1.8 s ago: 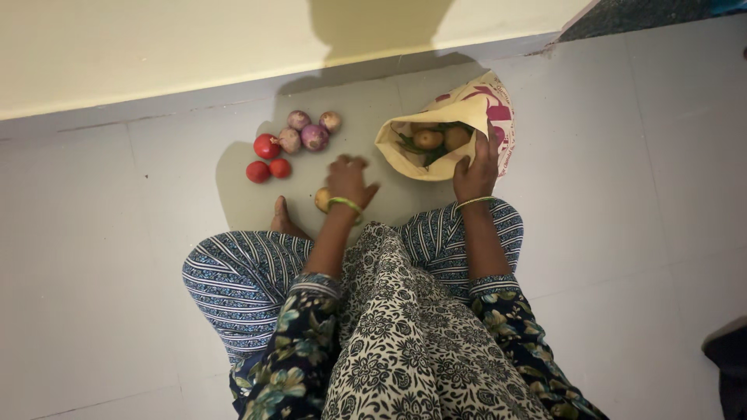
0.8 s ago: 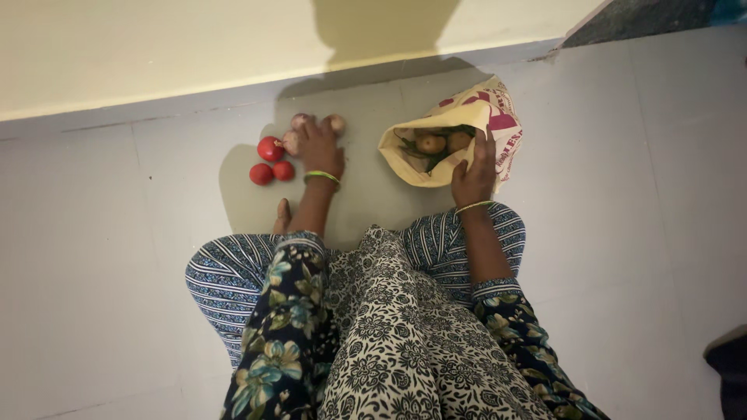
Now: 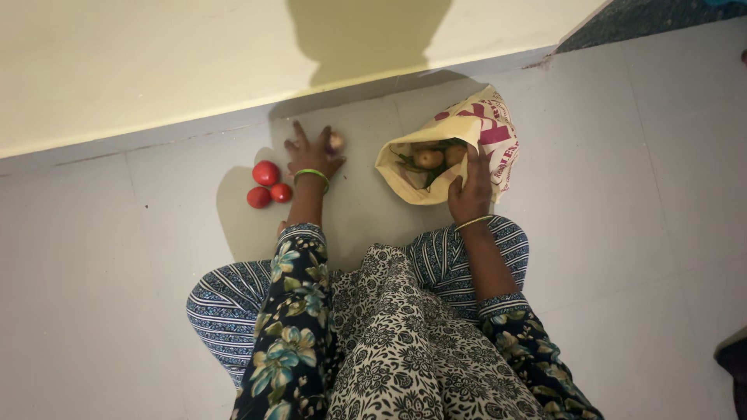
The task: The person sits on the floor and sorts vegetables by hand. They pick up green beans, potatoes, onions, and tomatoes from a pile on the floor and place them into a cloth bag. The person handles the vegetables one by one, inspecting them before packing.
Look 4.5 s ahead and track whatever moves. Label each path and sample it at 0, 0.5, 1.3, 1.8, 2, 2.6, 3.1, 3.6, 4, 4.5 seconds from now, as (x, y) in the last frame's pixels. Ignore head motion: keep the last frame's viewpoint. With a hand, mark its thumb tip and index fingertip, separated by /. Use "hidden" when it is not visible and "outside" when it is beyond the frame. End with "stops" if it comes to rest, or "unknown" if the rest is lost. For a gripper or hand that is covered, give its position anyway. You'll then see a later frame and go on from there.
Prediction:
three red tomatoes: (268, 188) (268, 188) (268, 188) (268, 188) (268, 188) (272, 173) (307, 179) (332, 185) (433, 166) (425, 169)
left hand: (343, 163)/(329, 127) (329, 152)/(321, 137) (406, 157)/(406, 147) (330, 188)/(321, 172) (417, 175)/(412, 149) (299, 198)/(262, 155) (325, 208)/(307, 160) (343, 195)/(330, 161) (444, 173)/(435, 143) (420, 167)/(409, 154)

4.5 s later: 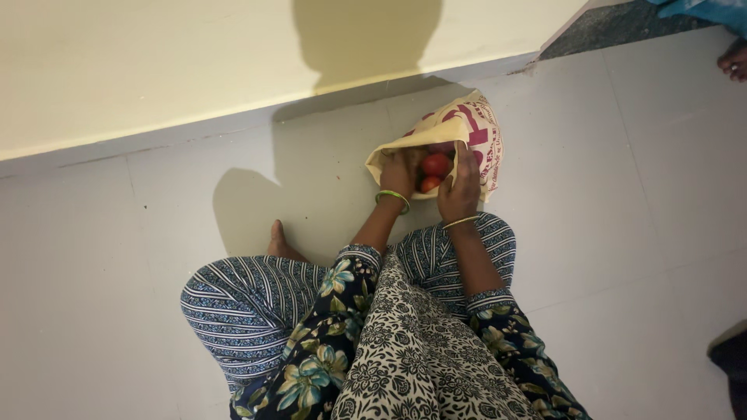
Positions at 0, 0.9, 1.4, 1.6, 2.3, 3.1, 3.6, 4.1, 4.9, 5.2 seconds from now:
golden brown potato: hidden (413, 153) (345, 173) (348, 178) (364, 181) (366, 185) (355, 179) (344, 173) stops
left hand: (415, 165)/(404, 152) (416, 164)/(407, 144) (340, 177)/(341, 171) (344, 184)/(342, 176) (356, 189)/(357, 174) (364, 195)/(362, 176) (359, 193)/(351, 171) (345, 184)/(337, 163) stops
right hand: (452, 177)/(460, 148) (445, 178)/(455, 144) (413, 176)/(421, 145) (391, 196)/(386, 168) (365, 213)/(377, 165) (364, 215)/(372, 166) (363, 219)/(359, 175) (363, 217)/(363, 170) (395, 185)/(387, 163) (405, 180)/(400, 157)

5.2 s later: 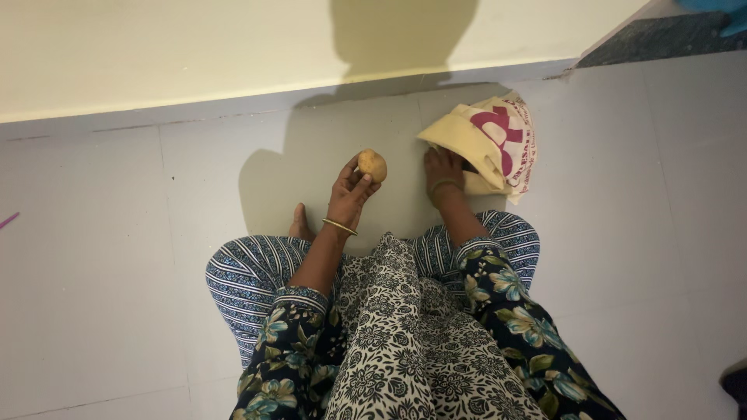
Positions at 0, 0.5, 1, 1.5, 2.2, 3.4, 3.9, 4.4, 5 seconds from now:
golden brown potato: (372, 166) (376, 166) (386, 172) (372, 166) (387, 175) (369, 166) (390, 179) (375, 168) (373, 167)
left hand: (369, 176)/(363, 154) (373, 176)/(367, 154) (387, 186)/(385, 164) (370, 176)/(364, 155) (384, 184)/(380, 161) (369, 177)/(362, 154) (389, 190)/(386, 162) (380, 183)/(371, 158) (374, 177)/(364, 153)
right hand: (432, 176)/(428, 153) (430, 173)/(424, 153) (394, 191)/(390, 157) (390, 202)/(389, 159) (387, 201)/(395, 155) (383, 211)/(379, 166) (382, 203)/(401, 154) (385, 209)/(380, 166) (385, 206)/(391, 159)

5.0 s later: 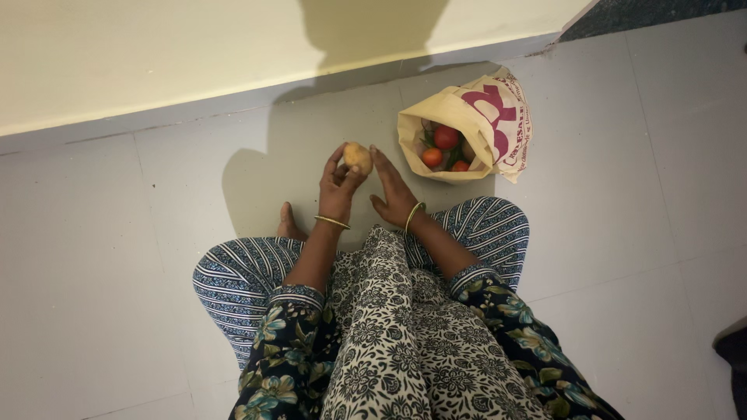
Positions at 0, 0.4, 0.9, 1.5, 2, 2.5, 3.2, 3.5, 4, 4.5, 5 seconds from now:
golden brown potato: (357, 159) (367, 168) (365, 163) (375, 173) (352, 162) (372, 172) (371, 173) (372, 170) (365, 168) (358, 167) (376, 177)
left hand: (359, 169)/(348, 145) (373, 179)/(364, 154) (365, 173)/(355, 150) (378, 186)/(371, 161) (361, 176)/(345, 152) (374, 188)/(363, 160) (375, 188)/(367, 161) (369, 182)/(358, 158) (370, 180)/(361, 159) (358, 174)/(351, 157) (378, 185)/(377, 166)

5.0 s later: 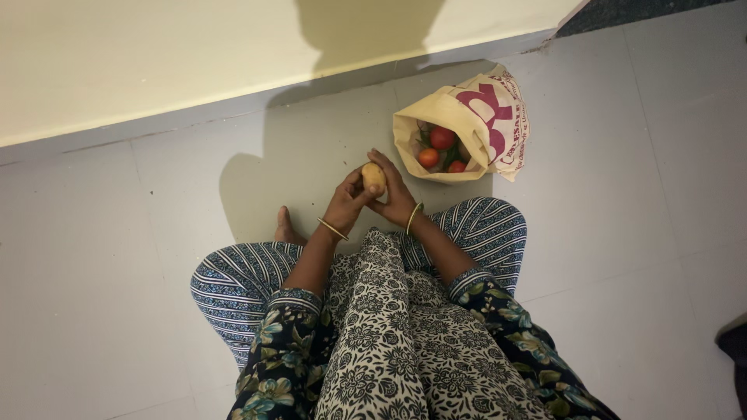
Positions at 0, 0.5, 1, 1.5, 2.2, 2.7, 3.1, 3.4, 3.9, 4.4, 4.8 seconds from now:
golden brown potato: (373, 177) (352, 164) (363, 169) (369, 174) (350, 162) (371, 175) (355, 162) (373, 176) (350, 163) (372, 177) (354, 163)
left hand: (375, 186)/(374, 166) (358, 174)/(354, 160) (365, 177)/(362, 161) (376, 188)/(368, 160) (358, 177)/(350, 154) (370, 188)/(361, 159) (354, 176)/(350, 153) (364, 185)/(368, 161) (347, 169)/(341, 156) (375, 186)/(371, 166) (353, 171)/(348, 154)

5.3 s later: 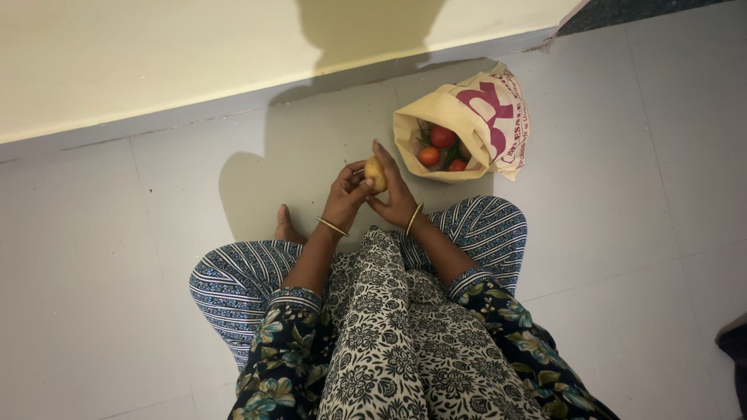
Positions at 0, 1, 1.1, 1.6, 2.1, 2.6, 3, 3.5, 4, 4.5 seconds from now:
golden brown potato: (375, 174) (371, 172) (371, 169) (353, 160) (373, 171) (356, 162) (374, 171) (353, 160) (368, 167) (364, 161)
left hand: (369, 180)/(369, 163) (369, 181)/(367, 159) (368, 181)/(365, 157) (360, 175)/(349, 153) (374, 186)/(365, 159) (362, 176)/(351, 154) (374, 186)/(367, 159) (358, 175)/(349, 151) (365, 179)/(360, 157) (360, 174)/(356, 158)
right hand: (366, 197)/(377, 146) (365, 199)/(378, 146) (365, 200)/(377, 147) (366, 203)/(361, 159) (363, 198)/(376, 149) (364, 207)/(361, 160) (364, 200)/(373, 152) (366, 204)/(365, 157) (365, 198)/(379, 146) (367, 203)/(359, 162)

